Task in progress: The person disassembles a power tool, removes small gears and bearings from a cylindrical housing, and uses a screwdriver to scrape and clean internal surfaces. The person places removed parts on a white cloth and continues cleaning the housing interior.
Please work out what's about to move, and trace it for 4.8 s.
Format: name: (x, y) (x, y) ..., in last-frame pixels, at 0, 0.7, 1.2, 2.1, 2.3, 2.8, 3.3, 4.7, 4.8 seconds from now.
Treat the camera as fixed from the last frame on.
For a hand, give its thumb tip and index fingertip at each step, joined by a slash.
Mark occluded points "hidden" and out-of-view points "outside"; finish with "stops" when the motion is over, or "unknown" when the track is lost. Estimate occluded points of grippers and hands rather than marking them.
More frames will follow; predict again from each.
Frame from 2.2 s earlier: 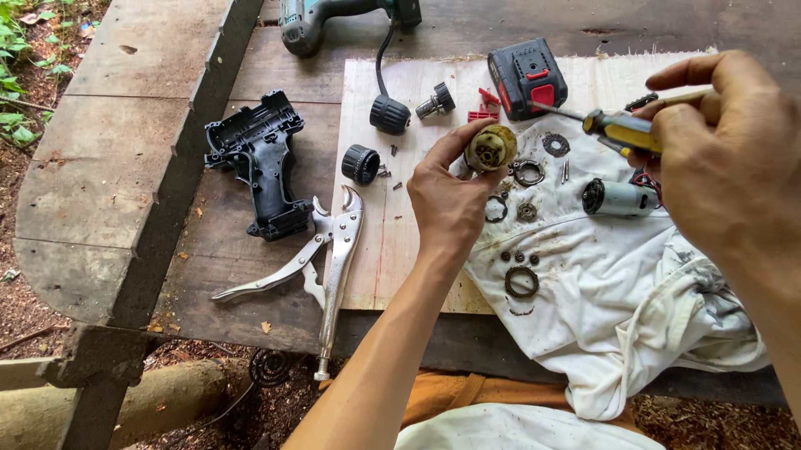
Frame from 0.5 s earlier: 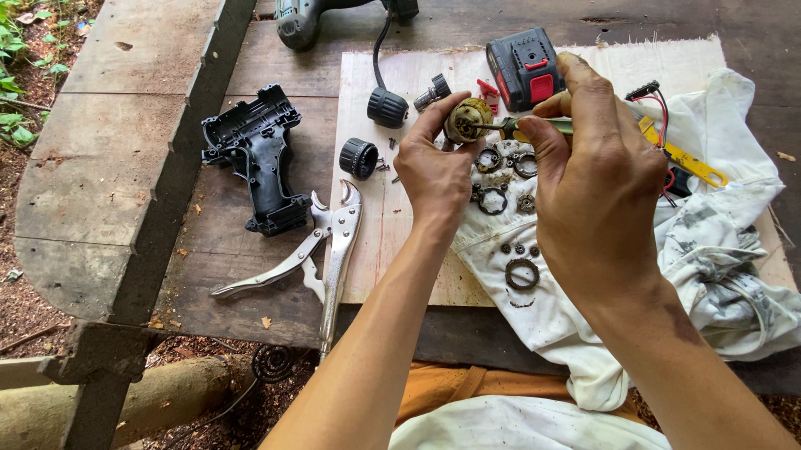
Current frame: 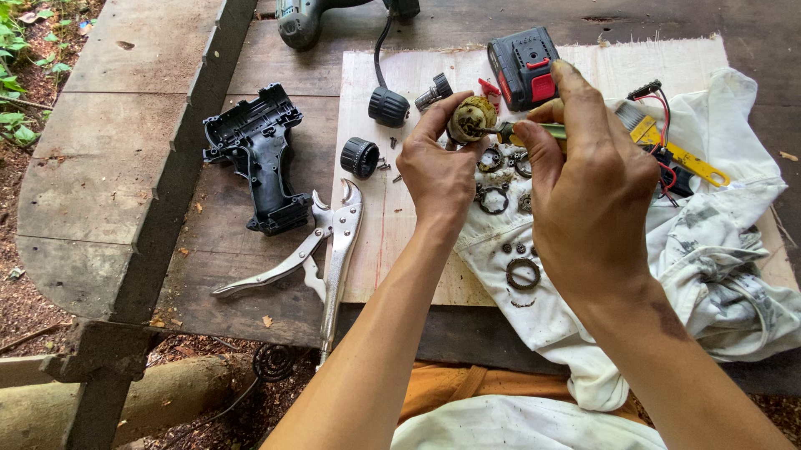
yellow and black screwdriver: (528, 131) (545, 129) (539, 138) (550, 124) (559, 122) (546, 118) (533, 152) (533, 173) (531, 178)
left hand: (492, 136)/(468, 93) (493, 138)/(474, 92) (497, 136)/(478, 97) (496, 138)/(478, 97) (494, 141)/(476, 99) (493, 141)/(469, 100) (485, 145)/(467, 101) (470, 124)/(481, 93) (474, 127)/(480, 92)
right hand: (521, 122)/(560, 75) (537, 115)/(583, 49) (545, 123)/(584, 82) (552, 104)/(593, 53) (570, 100)/(603, 62) (529, 120)/(553, 54) (535, 133)/(540, 124) (536, 172)/(554, 142) (534, 169)/(541, 143)

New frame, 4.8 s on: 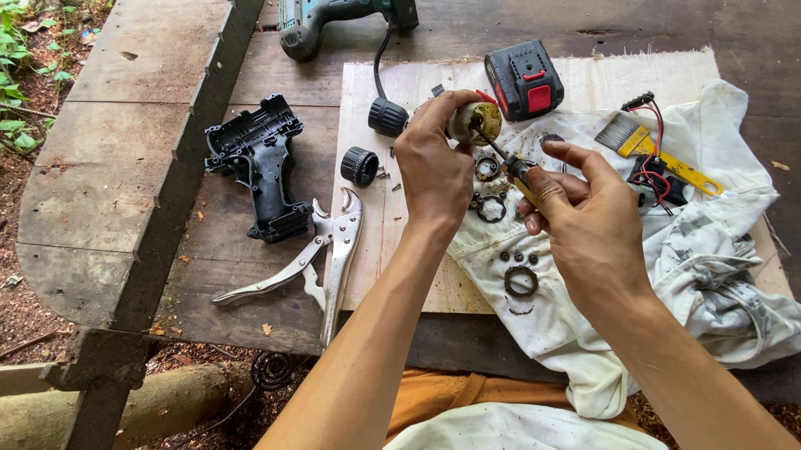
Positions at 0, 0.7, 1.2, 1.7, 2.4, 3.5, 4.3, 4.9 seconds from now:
yellow and black screwdriver: (528, 181) (557, 164) (544, 159) (538, 163) (540, 151) (543, 143) (544, 77) (549, 75)
left hand: (472, 131)/(477, 97) (483, 140)/(469, 105) (486, 143)/(474, 106) (489, 142)/(475, 105) stops
right hand: (531, 172)/(538, 147) (542, 160)/(580, 107) (530, 160)/(564, 97) (523, 163)/(560, 95) (526, 151)/(556, 87) (528, 142)/(555, 75) (523, 83)/(555, 34) (544, 77)/(568, 50)

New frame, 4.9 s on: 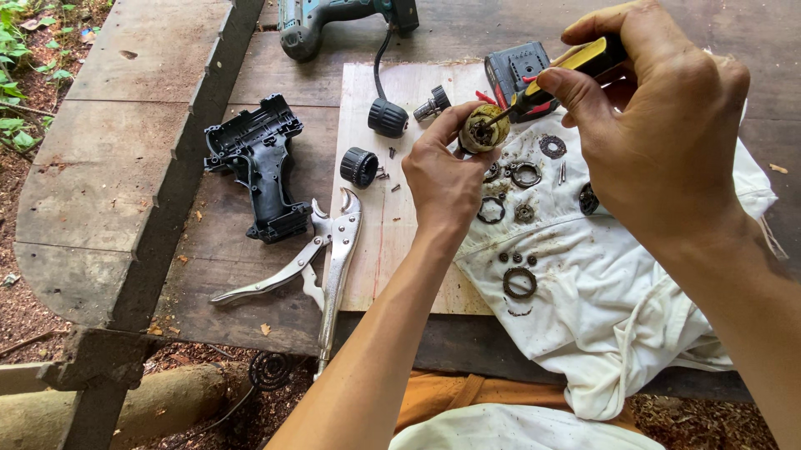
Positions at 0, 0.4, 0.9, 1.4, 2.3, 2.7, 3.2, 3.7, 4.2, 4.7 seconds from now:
yellow and black screwdriver: (557, 76) (557, 77) (558, 81) (662, 42) (586, 156) (591, 159) (588, 164) (586, 166) (556, 171) (525, 182)
left hand: (499, 146)/(481, 103) (500, 149)/(480, 103) (503, 145)/(481, 102) (502, 141)/(480, 102) (494, 147)/(477, 101) (502, 150)/(479, 106) (499, 149)/(480, 106) (492, 152)/(473, 110) stops
right hand: (552, 78)/(577, 52) (549, 78)/(573, 53) (549, 84)/(571, 60) (711, 25)/(715, 28) (612, 150)/(612, 148) (613, 154)/(613, 151) (612, 161)/(613, 156) (600, 162)/(606, 156) (555, 180)/(575, 168) (542, 172)/(551, 158)

